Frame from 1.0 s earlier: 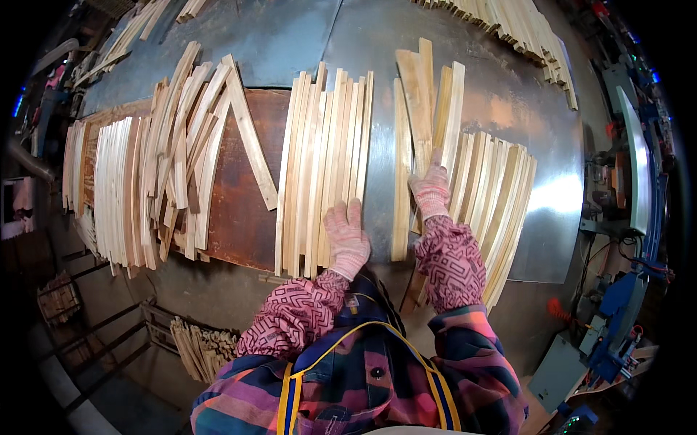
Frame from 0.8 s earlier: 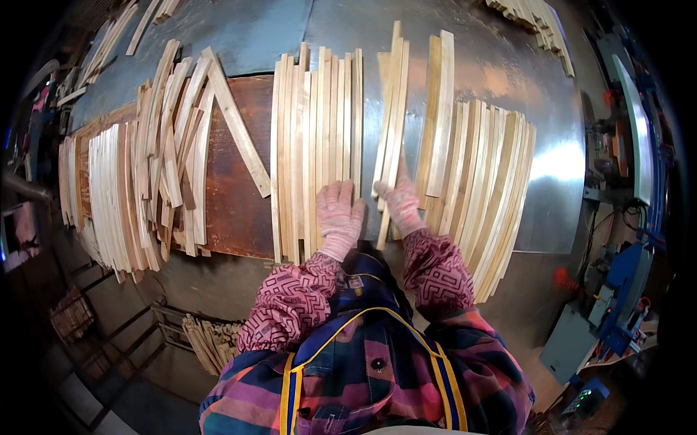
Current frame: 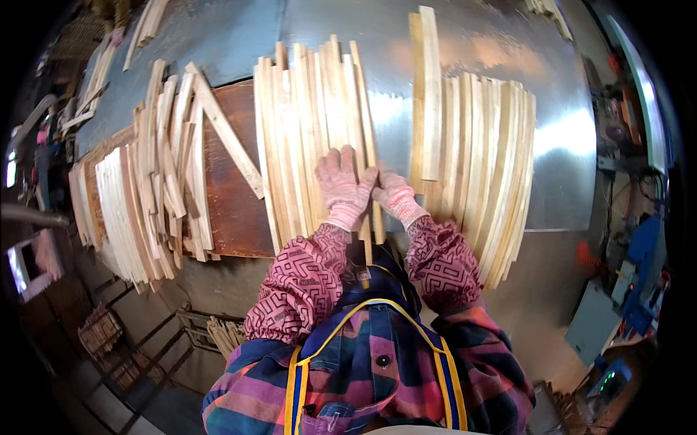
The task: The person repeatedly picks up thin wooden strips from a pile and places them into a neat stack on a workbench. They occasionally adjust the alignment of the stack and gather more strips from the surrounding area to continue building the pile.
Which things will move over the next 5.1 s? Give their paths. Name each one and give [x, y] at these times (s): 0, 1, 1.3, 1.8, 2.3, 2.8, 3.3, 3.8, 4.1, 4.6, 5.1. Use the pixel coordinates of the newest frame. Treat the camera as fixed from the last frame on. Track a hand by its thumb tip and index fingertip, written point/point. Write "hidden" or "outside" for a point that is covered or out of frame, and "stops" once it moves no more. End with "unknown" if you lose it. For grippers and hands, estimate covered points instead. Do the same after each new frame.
row of pale wooden strips: [307, 147] [307, 147] [307, 147] [319, 160] [325, 146] [323, 163] [341, 169] [378, 158] [364, 168] [384, 122] [384, 122]
row of tan wooden strips: [479, 169] [479, 169] [479, 169] [479, 169] [479, 169] [479, 169] [479, 169] [485, 175] [468, 175] [506, 134] [506, 134]
long darker wooden strip: [417, 109] [420, 96] [435, 147] [411, 137] [329, 5] [310, 70] [401, 160] hidden hidden hidden hidden
pale wooden strip: [432, 96] [432, 81] [380, 155] [380, 155] hidden hidden hidden hidden hidden hidden hidden
wide flat wooden strip: [227, 130] [227, 130] [227, 130] [227, 130] [227, 130] [227, 130] [227, 130] [227, 130] [227, 130] [237, 118] [234, 118]
loose bunch of wooden strips: [166, 147] [166, 147] [166, 147] [166, 147] [166, 147] [166, 147] [166, 147] [166, 147] [166, 147] [167, 158] [150, 184]
left hand: [374, 174]/[344, 148] [378, 172]/[359, 145] [384, 178]/[353, 145] [322, 171]/[290, 146] [299, 167]/[270, 149] [290, 191]/[261, 174] [305, 180]/[271, 170] [348, 166]/[315, 151] [336, 185]/[313, 164] [161, 232]/[153, 225] [177, 258]/[169, 246]
right hand: [370, 186]/[379, 172] [412, 146]/[441, 130] [393, 203]/[414, 182] [415, 173]/[426, 165] [362, 30]/[359, 20] [327, 65]/[327, 57] [419, 184]/[420, 180] [526, 189]/[515, 191] [534, 146]/[542, 145] [256, 155]/[273, 126] [254, 169]/[266, 144]

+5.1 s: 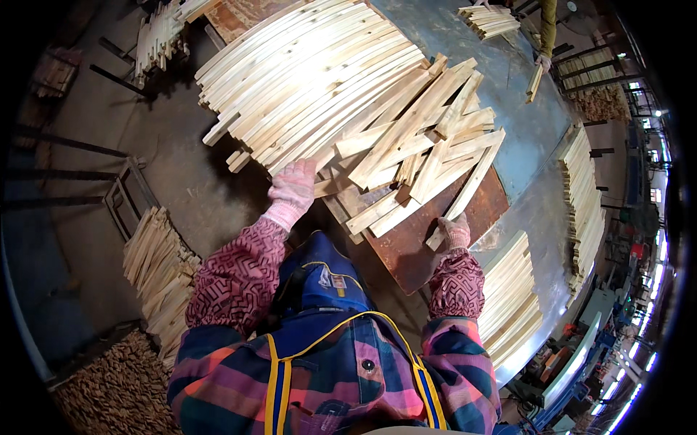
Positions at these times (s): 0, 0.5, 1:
wide flat wooden strip: [472, 185] [459, 183] [468, 170]
left hand: [301, 179]/[310, 160] [288, 175]/[299, 157] [286, 176]/[299, 157]
right hand: [437, 218]/[453, 213] [438, 178]/[455, 167] [382, 140]/[375, 133]

